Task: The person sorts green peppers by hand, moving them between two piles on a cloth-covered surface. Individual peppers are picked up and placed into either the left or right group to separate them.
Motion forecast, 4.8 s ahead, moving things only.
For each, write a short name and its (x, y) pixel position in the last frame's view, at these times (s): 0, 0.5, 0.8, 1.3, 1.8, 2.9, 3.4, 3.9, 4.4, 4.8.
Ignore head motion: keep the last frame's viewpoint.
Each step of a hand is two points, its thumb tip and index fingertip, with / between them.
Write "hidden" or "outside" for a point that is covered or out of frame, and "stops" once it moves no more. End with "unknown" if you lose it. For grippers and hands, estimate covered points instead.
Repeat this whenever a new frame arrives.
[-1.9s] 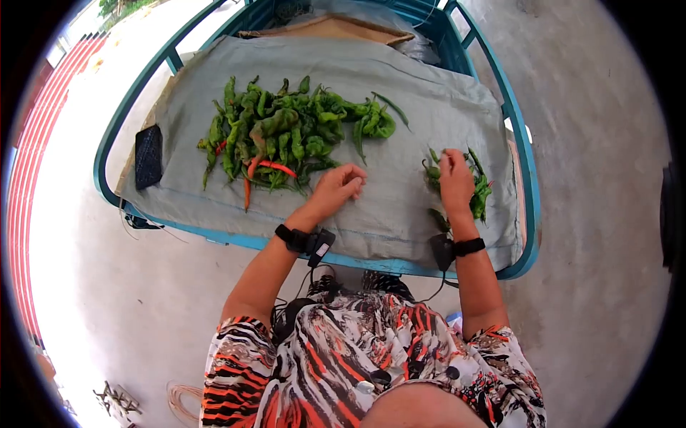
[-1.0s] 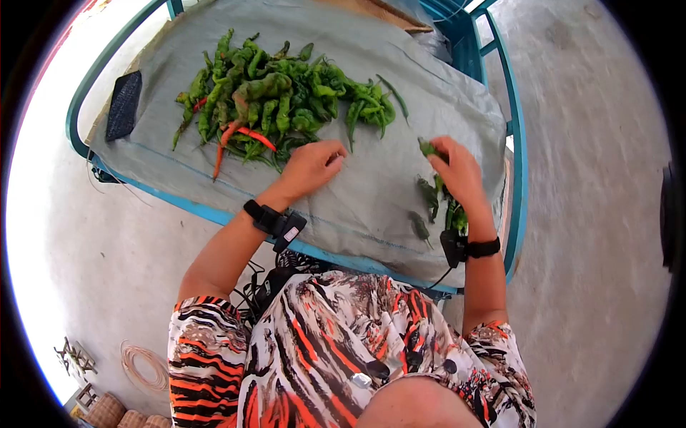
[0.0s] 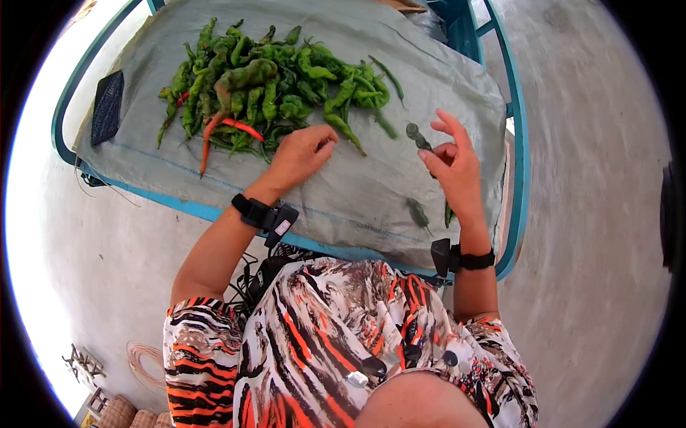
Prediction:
orange pepper: hidden hidden hidden hidden hidden (359, 141) (349, 146) (339, 150) stops
curved dark green pepper: (418, 137) (363, 125) (363, 125) (363, 125) (363, 125) hidden hidden hidden hidden hidden
thick smooth green pepper: (418, 213) (418, 213) (422, 207) hidden hidden (377, 167) (370, 194) (401, 201) (387, 205) (411, 194)
bunch of dark green peppers: (460, 167) (460, 167) (460, 167) (458, 167) (445, 163) (363, 114) (351, 139) (409, 154) (377, 165) (434, 174)
left hand: (332, 144)/(332, 139) (333, 145)/(334, 138) (334, 145)/(336, 139) (335, 144)/(336, 137) (334, 145)/(335, 138) (341, 148)/(339, 132) (329, 138)/(327, 141) (324, 140)/(317, 97) (358, 164)/(356, 157) (324, 101)/(306, 71)
right hand: (425, 154)/(437, 119) (414, 196)/(421, 173) (420, 213)/(425, 193) (456, 169)/(479, 142) (443, 175)/(443, 144) (353, 111)/(349, 98) (333, 145)/(332, 134) (407, 143)/(403, 128) (373, 169)/(365, 150) (456, 151)/(439, 140)

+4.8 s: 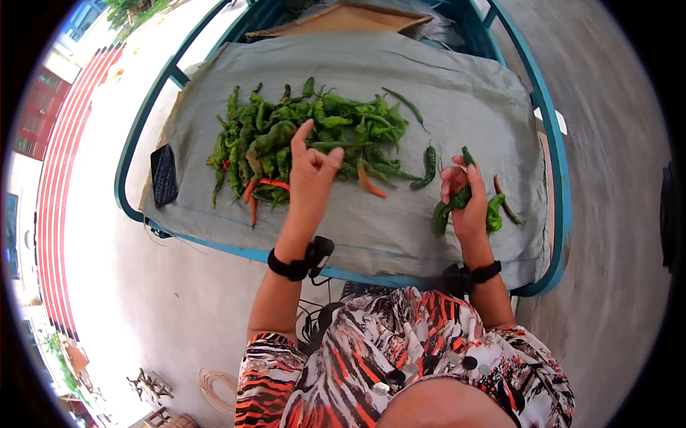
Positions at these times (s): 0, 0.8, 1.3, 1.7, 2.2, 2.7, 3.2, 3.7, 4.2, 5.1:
long thin green pepper: (405, 104) (405, 104) (405, 104) (405, 104) (405, 104) (405, 104) (405, 104) (405, 104) (414, 102) (474, 162)
thick smooth green pepper: (441, 217) (394, 183) (364, 163) stops
bunch of dark green peppers: (461, 193) (388, 166) stops
slim green pepper: (459, 189) (459, 189) (451, 181) (446, 175) (484, 159) (494, 150) stops
plump wrinkled green pepper: (494, 212) (494, 212) (494, 212) (494, 212) (494, 212) (486, 205) (493, 174) (512, 174) stops
thin dark red pepper: (504, 200) (504, 200) (504, 200) (504, 200) (491, 196) (478, 191) (489, 162) (505, 160) (519, 159) (519, 159)
left hand: (337, 151)/(317, 127) (345, 163)/(321, 140) (339, 169)/(340, 158) (341, 180)/(343, 167) stops
right hand: (473, 166)/(455, 158) (411, 179)/(419, 145) (427, 182)/(433, 172) (444, 184)/(445, 163) (493, 175)/(496, 163) (475, 212)/(488, 199) (486, 178)/(496, 166) (512, 155)/(517, 145) (429, 125)/(436, 121) (442, 175)/(449, 162)

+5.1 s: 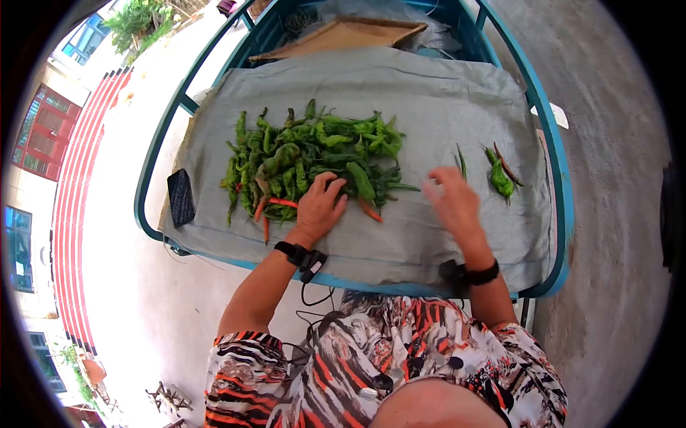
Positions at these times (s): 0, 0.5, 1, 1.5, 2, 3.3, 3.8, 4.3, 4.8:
thick smooth green pepper: (361, 181) (386, 161) (488, 178) (490, 179) (490, 179) hidden hidden hidden hidden
short dark green pepper: hidden hidden (387, 187) (393, 198) (500, 199) (506, 205) hidden hidden hidden
bent dark green pepper: hidden hidden hidden hidden hidden (429, 213) (500, 207) (506, 215) (506, 215)
slender dark green pepper: hidden hidden hidden hidden hidden hidden (405, 187) (407, 185) (418, 210)
left hand: (343, 197)/(342, 182) (342, 192)/(340, 179) (345, 191)/(347, 178) (384, 202)/(386, 182) (389, 199)/(378, 174) (401, 205)/(413, 194) (382, 191)/(388, 170) (385, 191)/(384, 176) (411, 220)/(412, 202)
right hand: (428, 188)/(434, 176) (396, 189)/(405, 176) (490, 196)/(498, 187) (403, 205)/(401, 198) (501, 213)/(505, 210) (450, 215)/(450, 199) (493, 208)/(501, 192) (455, 212)/(456, 199) (423, 220)/(420, 196)

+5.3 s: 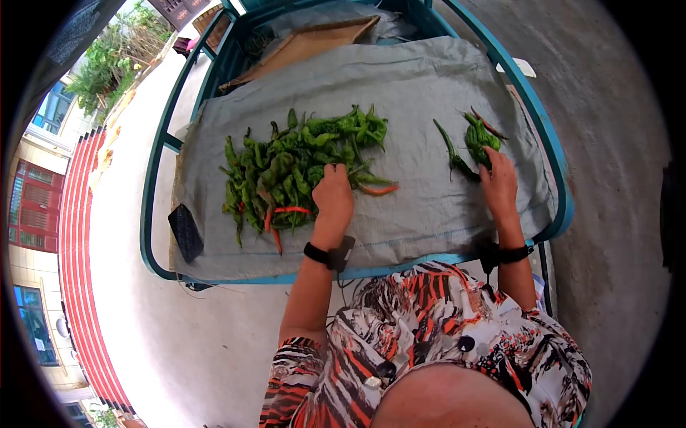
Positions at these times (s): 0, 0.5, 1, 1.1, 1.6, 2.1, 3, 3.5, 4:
orange pepper: (377, 190) (377, 190) (377, 190) (377, 190) (417, 192) (414, 176) (441, 167) (439, 145) (453, 139)
long dark green pepper: (368, 179) (412, 193) (495, 159) (491, 169) (486, 176) stops
long twisted light green pepper: hidden (376, 167) (376, 167) (376, 174) (404, 170) (504, 155) (516, 126) (489, 138) (496, 118)
left hand: (344, 183)/(340, 168) (397, 201)/(404, 186) (370, 187)/(372, 165) (370, 188)/(373, 170) (401, 193)/(410, 177) (402, 190)/(399, 179) (431, 187)/(426, 185) (445, 166)/(437, 168) (363, 135)/(356, 128)
right hand: (483, 167)/(485, 148) (422, 198)/(417, 178) (495, 178)/(498, 162) (485, 194)/(488, 179) (427, 190)/(422, 184) (520, 170)/(515, 160) (546, 166)/(542, 157) (504, 194)/(509, 181) (487, 189)/(484, 178)

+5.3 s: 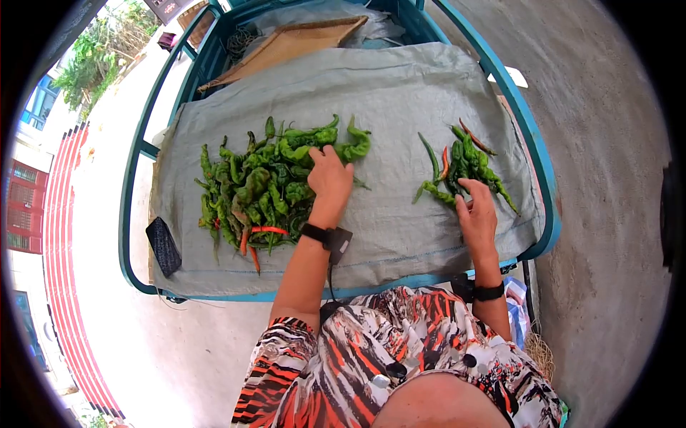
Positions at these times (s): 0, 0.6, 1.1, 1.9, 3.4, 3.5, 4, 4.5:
wrinkled light green pepper: hidden (409, 173) (469, 161) (475, 157) hidden hidden hidden hidden
pointed dark green pepper: hidden (392, 214) (392, 200) (397, 175) stops
curled light green pepper: (357, 143) (357, 143) (357, 143) (379, 134) (437, 162) (437, 162) (437, 162) hidden
large green pepper: (314, 136) (314, 136) (314, 136) (314, 136) (334, 146) (340, 144) (361, 183) (425, 186)
small stubby green pepper: hidden hidden hidden hidden hidden hidden (323, 168) (342, 181)
left hand: (347, 163)/(329, 153) (395, 201)/(395, 183) (395, 191)/(384, 170) (378, 157)/(374, 139) (326, 149)/(324, 137) (332, 155)/(329, 137) (339, 167)/(339, 158) (361, 185)/(361, 180)
right hand: (460, 199)/(463, 181) (417, 185)/(410, 176) (467, 189)/(474, 171) (473, 196)/(475, 180) (421, 236)/(418, 231) (420, 235)/(418, 232) (418, 237)/(416, 224) (437, 202)/(448, 178)

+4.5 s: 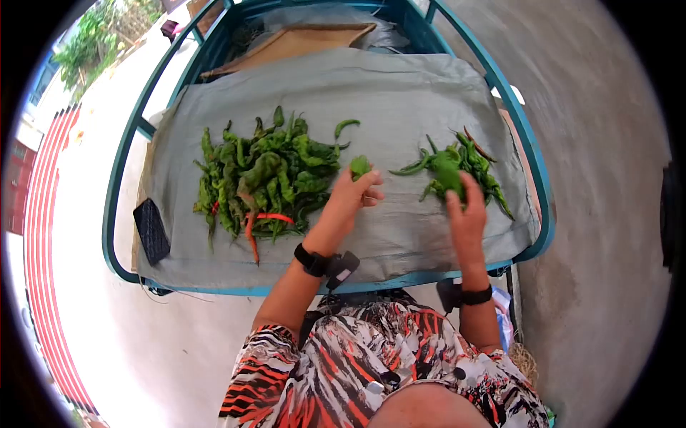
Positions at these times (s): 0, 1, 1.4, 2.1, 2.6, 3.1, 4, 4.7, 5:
small stubby green pepper: (360, 167) (376, 129) (384, 113) (389, 103) (436, 125) (439, 113) stops
crinkled bright green pepper: hidden (304, 153) (304, 153) (304, 153) (304, 153) (304, 153) (305, 154) (459, 115) (476, 116)
left hand: (378, 173)/(375, 171) (372, 189)/(381, 180) (373, 194)/(383, 186) stops
right hand: (450, 195)/(462, 173) (374, 156)/(374, 134) (345, 140)/(342, 119) (403, 107)/(390, 92) (448, 126)/(439, 125) (341, 138)/(329, 130) (310, 168)/(325, 145) (458, 124)/(472, 122) (471, 131)/(484, 128)

